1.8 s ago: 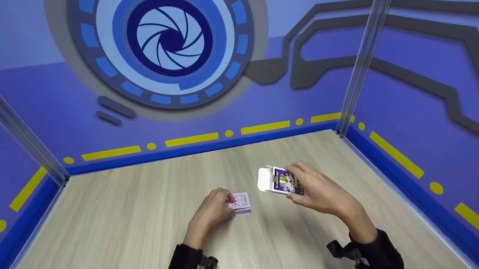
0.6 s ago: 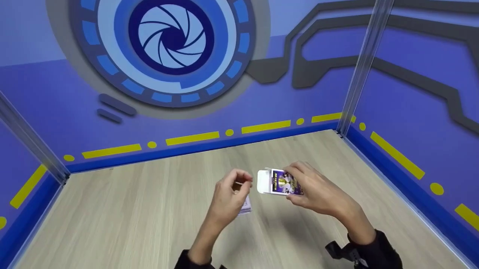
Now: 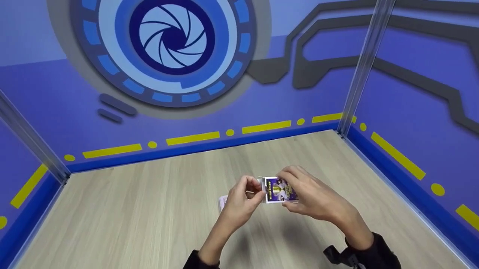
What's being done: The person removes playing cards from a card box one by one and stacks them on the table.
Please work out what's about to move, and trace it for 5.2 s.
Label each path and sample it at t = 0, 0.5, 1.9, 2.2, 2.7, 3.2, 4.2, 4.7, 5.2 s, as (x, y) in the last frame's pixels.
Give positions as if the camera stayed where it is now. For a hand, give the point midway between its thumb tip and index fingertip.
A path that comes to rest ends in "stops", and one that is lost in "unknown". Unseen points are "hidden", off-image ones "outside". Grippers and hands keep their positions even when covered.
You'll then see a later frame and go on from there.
purple and white card box: (279, 190) (278, 191) (281, 187) (283, 185) (285, 179) stops
pink patterned playing card: hidden (260, 189) (253, 189) (253, 188) (235, 179) (235, 186) (239, 199) stops
left hand: (264, 191) (262, 197) (256, 199) (253, 198) (238, 189) (236, 194) (239, 204) stops
right hand: (281, 193) (280, 194) (282, 190) (285, 188) (289, 182) stops

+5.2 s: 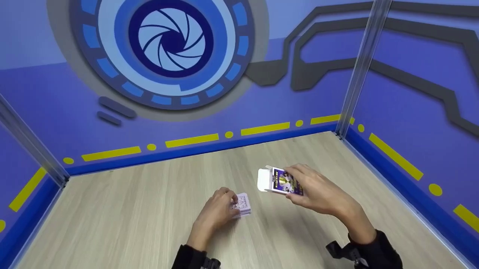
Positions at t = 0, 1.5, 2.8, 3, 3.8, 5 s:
purple and white card box: (283, 182) (278, 194) (279, 190) (279, 189) (284, 183) (289, 182)
pink patterned playing card: hidden hidden (257, 191) (254, 190) (235, 181) (237, 192)
left hand: (239, 206) (264, 198) (260, 201) (258, 200) (234, 193) (236, 201)
right hand: (288, 185) (281, 198) (280, 194) (281, 193) (288, 186) (295, 188)

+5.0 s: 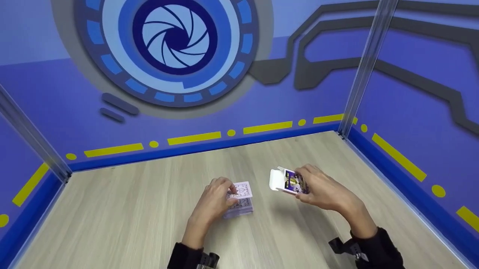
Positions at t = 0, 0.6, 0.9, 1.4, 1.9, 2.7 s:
purple and white card box: (292, 182) (291, 185) (290, 186) (290, 187) (289, 189) (282, 198)
pink patterned playing card: (239, 191) (240, 198) (240, 199) (240, 200) (240, 200) (236, 201)
left hand: (238, 200) (238, 205) (238, 206) (238, 209) (239, 206) (223, 195)
right hand: (297, 187) (298, 191) (298, 192) (298, 192) (297, 193) (293, 200)

